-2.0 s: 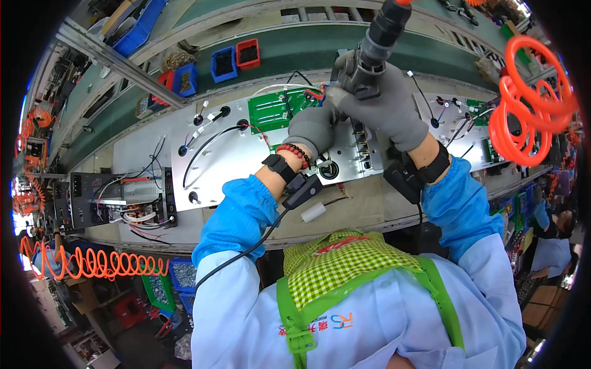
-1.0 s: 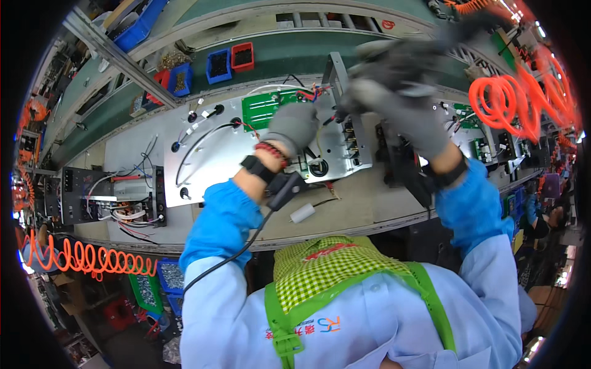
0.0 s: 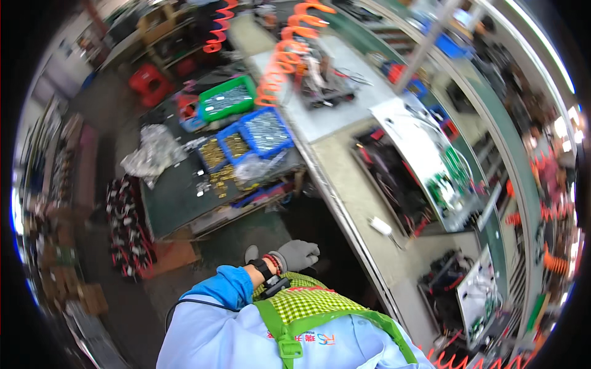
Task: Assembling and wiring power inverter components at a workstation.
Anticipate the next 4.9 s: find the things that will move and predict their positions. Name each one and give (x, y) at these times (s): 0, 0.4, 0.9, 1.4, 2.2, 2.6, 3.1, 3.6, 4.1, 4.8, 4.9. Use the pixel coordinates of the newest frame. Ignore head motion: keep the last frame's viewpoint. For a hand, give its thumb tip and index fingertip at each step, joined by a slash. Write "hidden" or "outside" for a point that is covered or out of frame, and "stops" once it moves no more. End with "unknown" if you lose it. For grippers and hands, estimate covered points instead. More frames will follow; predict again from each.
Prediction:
black compressor pump with red hose and white wires: hidden (124, 273) (124, 273) (124, 273) (134, 273) (136, 289) (121, 291) (119, 244) (161, 203) stops
left hand: (315, 259)/(315, 254) (196, 262)/(198, 259) (163, 279)/(166, 278) (129, 293)/(130, 292) (137, 272)/(137, 273) (137, 293)/(135, 294) (127, 298)/(126, 295) (118, 258)/(116, 252) (159, 212)/(162, 209) (145, 210)/(151, 196) (160, 212)/(163, 194)
right hand: (388, 299)/(393, 296) (265, 219)/(272, 210) (154, 231)/(152, 223) (164, 226)/(163, 207) (176, 214)/(171, 199) (179, 219)/(175, 204) (157, 227)/(161, 213) (144, 249)/(142, 220) (176, 233)/(195, 222) (146, 222)/(154, 213) (141, 203)/(153, 194)

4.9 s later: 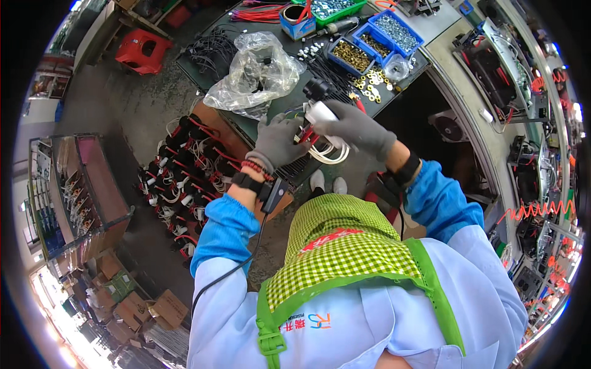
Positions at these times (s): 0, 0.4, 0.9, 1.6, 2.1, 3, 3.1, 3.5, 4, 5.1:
black compressor pump with red hose and white wires: (309, 132) (300, 138) (316, 134) (321, 143) (335, 165) (332, 208) (326, 207) (315, 176) (303, 149) (308, 139)
left hand: (309, 145)/(302, 121) (257, 130)/(258, 121) (279, 114)/(275, 113) (294, 142)/(291, 151) (318, 216)/(322, 211) (285, 249)/(295, 225) (281, 251)/(287, 229) (269, 211)/(279, 195) (268, 158)/(253, 148) (319, 144)/(305, 142)
right hand: (318, 132)/(315, 118) (324, 160)/(330, 156) (329, 142)/(330, 146) (316, 129)/(311, 131) (331, 158)/(327, 163) (354, 215)/(342, 206) (344, 214)/(334, 207) (326, 188)/(318, 182) (312, 146)/(310, 140) (376, 172)/(370, 172)

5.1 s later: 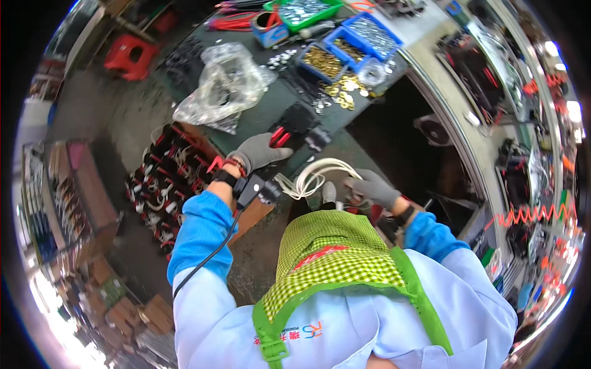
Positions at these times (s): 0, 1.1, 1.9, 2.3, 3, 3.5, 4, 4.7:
black compressor pump with red hose and white wires: (279, 148) (285, 175) (304, 179) (294, 161) (287, 155) (287, 148) (281, 147) (281, 147)
left hand: (290, 153)/(278, 150) (321, 192)/(302, 175) (298, 176)/(295, 173) (274, 149)/(275, 145) (282, 139)/(281, 138) (270, 124)/(269, 124) (222, 107)/(202, 108) (188, 104)/(186, 101)
right hand: (348, 182)/(344, 182) (308, 224)/(303, 213) (363, 233)/(364, 227) (342, 204)/(337, 197) (307, 73)/(295, 65) (302, 75)/(288, 58) (247, 74)/(261, 61) (246, 66)/(250, 62)

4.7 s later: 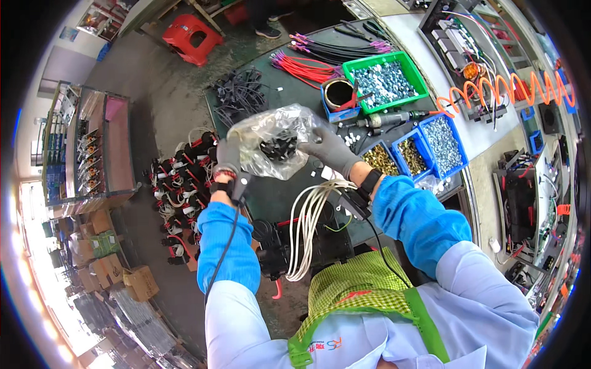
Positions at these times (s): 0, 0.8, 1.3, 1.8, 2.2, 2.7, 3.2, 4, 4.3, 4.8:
silver pneumatic screwdriver with orange coiled hose: (385, 119) (385, 119) (391, 120) (433, 123) (464, 234) (368, 328) (363, 322) (359, 298) stops
handful of black rubber feet: hidden hidden hidden hidden (240, 154) (295, 266) (340, 289) (342, 258) (340, 259) (341, 265)
left hand: (229, 146)/(228, 141) (291, 147)/(285, 139) (291, 148)/(294, 132) (288, 141)/(282, 129) (226, 147)/(238, 142) (279, 260)/(296, 245) (341, 279)/(348, 277) (344, 255)/(349, 258) (345, 255)/(347, 256) (340, 262)/(348, 263)
right hand: (300, 149)/(307, 138) (412, 128)/(411, 108) (416, 121)/(412, 111) (461, 131)/(452, 106) (473, 265)/(455, 242) (369, 342)/(376, 316) (355, 342)/(366, 325) (352, 319)/(359, 306) (350, 319)/(355, 307) (349, 314)/(353, 303)

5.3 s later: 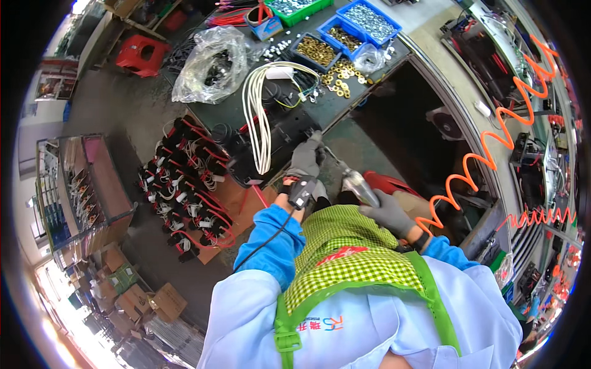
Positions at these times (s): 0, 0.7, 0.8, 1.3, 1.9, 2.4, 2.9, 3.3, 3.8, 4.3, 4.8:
silver pneumatic screwdriver with orange coiled hose: (360, 187) (368, 192) (362, 198) (359, 198) (343, 188) (342, 189) (339, 187) (353, 188) (388, 169) (355, 148) (378, 156)
handful of black rubber feet: (316, 146) (316, 152) (314, 156) (332, 168) (315, 141) stops
left hand: (314, 135)/(318, 142) (310, 147)/(316, 150) (309, 154)/(313, 152) (323, 155)/(328, 160) (318, 143)/(322, 151) (320, 148)/(324, 151) (308, 156)/(316, 148) (309, 146)/(314, 146) (229, 199)/(224, 197) (229, 166)/(236, 159) (199, 102)/(194, 96)
right hand: (361, 212)/(365, 203) (371, 219)/(375, 211) (368, 222)/(372, 213) (362, 220)/(366, 210) (343, 206)/(349, 200) (342, 205)/(347, 201) (339, 204)/(345, 200) (354, 208)/(360, 201) (381, 191)/(382, 186) (362, 169)/(364, 162) (381, 179)/(386, 176)

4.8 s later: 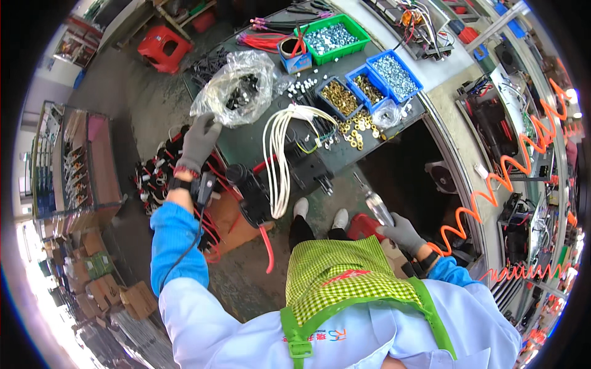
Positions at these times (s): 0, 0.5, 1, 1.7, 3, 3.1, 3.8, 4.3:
silver pneumatic screwdriver with orange coiled hose: (379, 208) (368, 227) (367, 216) (317, 275) (301, 268) (300, 267) (295, 266) (295, 264)
handful of black rubber feet: hidden hidden (216, 98) (274, 248) (267, 230) (269, 230) (269, 235) (267, 235)
left hand: (218, 126)/(213, 118) (249, 108)/(248, 105) (211, 93)/(216, 89) (263, 233)/(272, 229) (271, 223)/(276, 226) (271, 221)/(276, 225) (270, 219)/(275, 225) (265, 228)/(275, 228)
right hand: (378, 230)/(382, 227) (360, 248)/(367, 246) (359, 241)/(368, 233) (322, 302)/(329, 287) (300, 291)/(308, 277) (299, 289)/(307, 276) (294, 288)/(302, 276) (295, 285)/(302, 275)

